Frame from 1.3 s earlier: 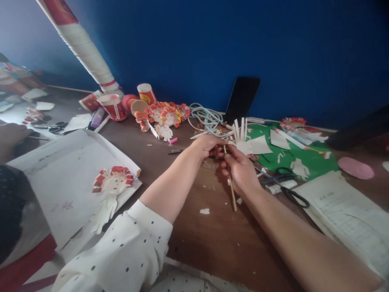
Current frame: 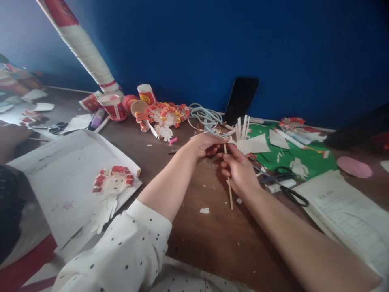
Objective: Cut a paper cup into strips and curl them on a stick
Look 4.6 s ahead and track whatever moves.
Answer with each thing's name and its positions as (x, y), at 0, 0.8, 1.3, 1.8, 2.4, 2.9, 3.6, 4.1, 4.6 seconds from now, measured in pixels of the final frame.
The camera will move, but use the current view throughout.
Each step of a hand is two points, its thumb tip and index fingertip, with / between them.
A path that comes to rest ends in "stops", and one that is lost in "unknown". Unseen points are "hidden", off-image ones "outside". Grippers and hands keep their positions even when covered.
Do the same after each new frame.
left hand: (229, 140)/(226, 142) (226, 143)/(223, 142) (224, 143)/(222, 142) (223, 142)/(221, 141) (221, 144)/(223, 144) stops

